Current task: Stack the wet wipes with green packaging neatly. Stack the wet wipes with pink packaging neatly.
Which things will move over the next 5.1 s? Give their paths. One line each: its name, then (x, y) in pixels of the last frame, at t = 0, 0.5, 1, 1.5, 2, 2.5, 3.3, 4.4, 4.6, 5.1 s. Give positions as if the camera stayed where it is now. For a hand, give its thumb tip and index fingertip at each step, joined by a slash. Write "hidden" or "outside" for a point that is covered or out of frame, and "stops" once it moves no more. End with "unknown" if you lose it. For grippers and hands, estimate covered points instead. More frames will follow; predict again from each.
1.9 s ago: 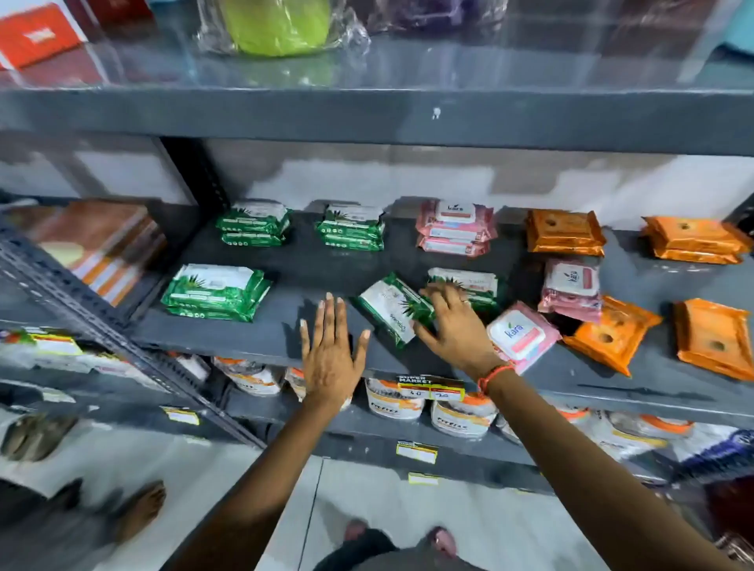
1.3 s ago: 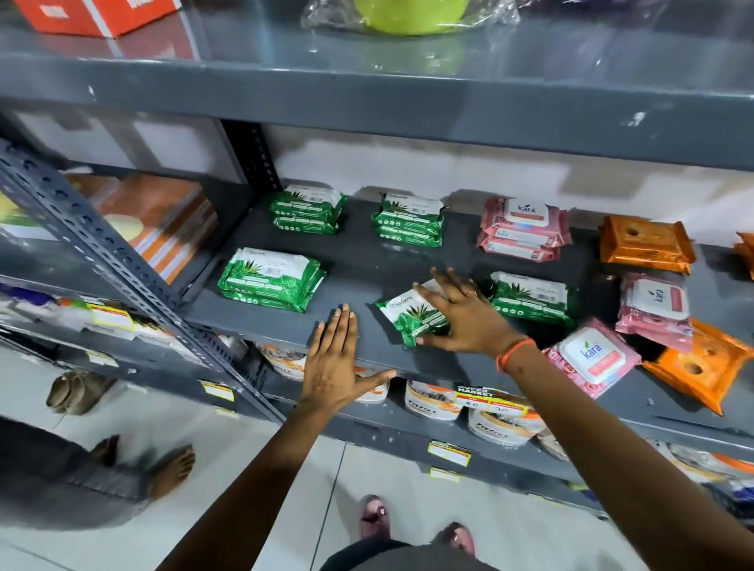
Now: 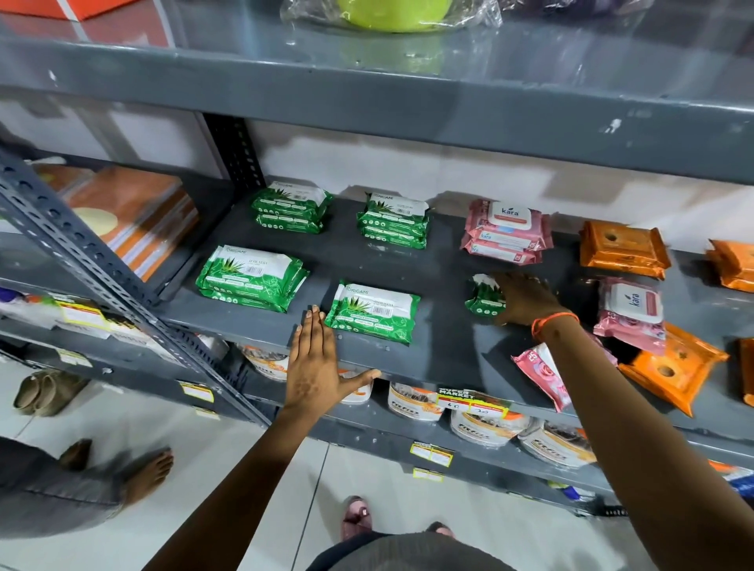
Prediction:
green wet wipes pack: (507, 297) (379, 301) (380, 296) (377, 300) (379, 301) (377, 300) stops
pair of pink Kara wipes packs: (631, 311) (631, 311) (631, 311) (631, 311) (631, 311) (631, 311) (631, 311) (631, 300) (605, 297) (521, 320)
left hand: (377, 371)/(321, 333) (376, 368)/(320, 328) (375, 317)/(334, 289) (346, 295)/(339, 277) (352, 285)/(349, 268) (348, 287)/(342, 271) (473, 353)/(462, 322) (467, 364)/(438, 343) (468, 363)/(438, 344) (465, 363)/(440, 338)
right hand: (477, 321)/(481, 272) (399, 324)/(363, 279) (397, 282)/(403, 277) (400, 299)/(406, 305) (398, 299)/(407, 274) (399, 303)/(420, 288) (562, 365)/(571, 303) (590, 314)/(633, 283) (573, 305)/(615, 267) (519, 326)/(534, 310)

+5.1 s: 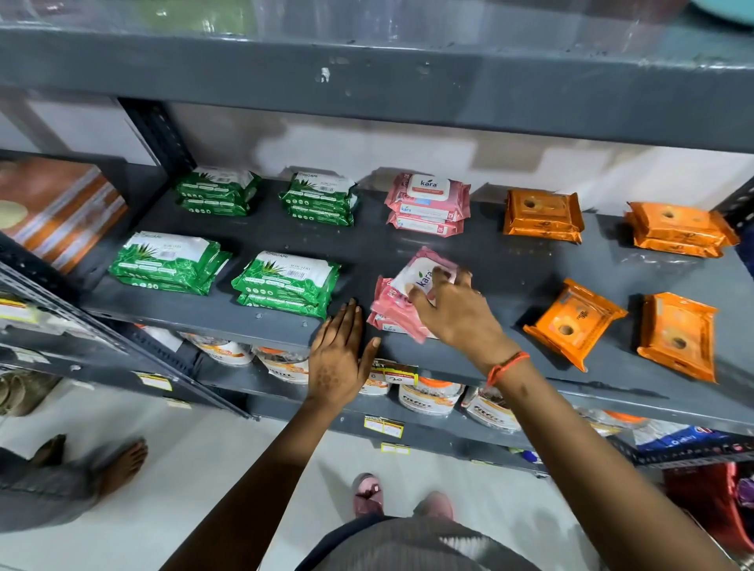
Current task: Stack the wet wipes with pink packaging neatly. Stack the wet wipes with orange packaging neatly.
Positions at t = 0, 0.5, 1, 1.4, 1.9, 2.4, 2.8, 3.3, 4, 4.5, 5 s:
orange wet wipes pack: (574, 324) (574, 324) (574, 324) (574, 324) (571, 325) (577, 331) (580, 329) (585, 339) stops
orange wet wipes pack: (679, 336) (679, 336) (679, 336) (679, 336) (679, 336) (679, 336) (679, 336) (682, 336) (577, 318) (575, 321) (568, 323)
left hand: (373, 334)/(357, 311) (371, 331)/(357, 309) (384, 282)/(383, 284) (382, 284)/(378, 282) (482, 329)/(463, 288) (524, 361)/(493, 339) (523, 361)/(490, 337) (533, 359)/(492, 333) (529, 356)/(489, 334) (530, 356)/(491, 332) (522, 359)/(489, 331)
right hand: (413, 293)/(437, 278) (403, 311)/(423, 260) (432, 277)/(454, 272) (438, 270)/(458, 263) (563, 331)/(563, 299) (557, 313)/(590, 304) (549, 348)/(552, 298) (622, 322)/(653, 304) (568, 352)/(595, 280) (564, 320)/(579, 277) (538, 317)/(576, 284)

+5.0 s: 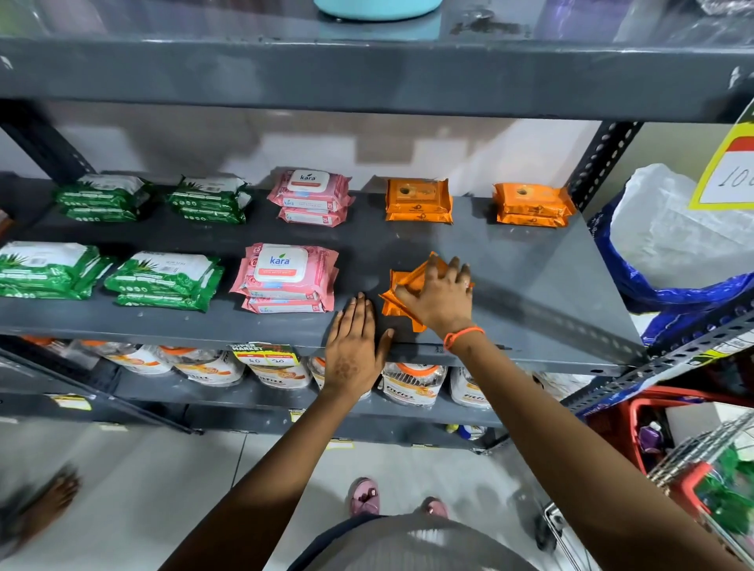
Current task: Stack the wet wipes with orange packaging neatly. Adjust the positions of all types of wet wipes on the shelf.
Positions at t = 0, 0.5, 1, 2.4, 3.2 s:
pink Kara wipes pack: (287, 298) (287, 298) (287, 298) (287, 298) (303, 299)
left hand: (386, 328)/(364, 307) (386, 326)/(364, 307) (391, 335)/(365, 307) (371, 259)/(350, 240) (255, 271)/(266, 275)
right hand: (395, 288)/(434, 257) (395, 309)/(415, 250) (429, 319)/(411, 262) (417, 260)/(424, 246) (320, 252)/(321, 260)

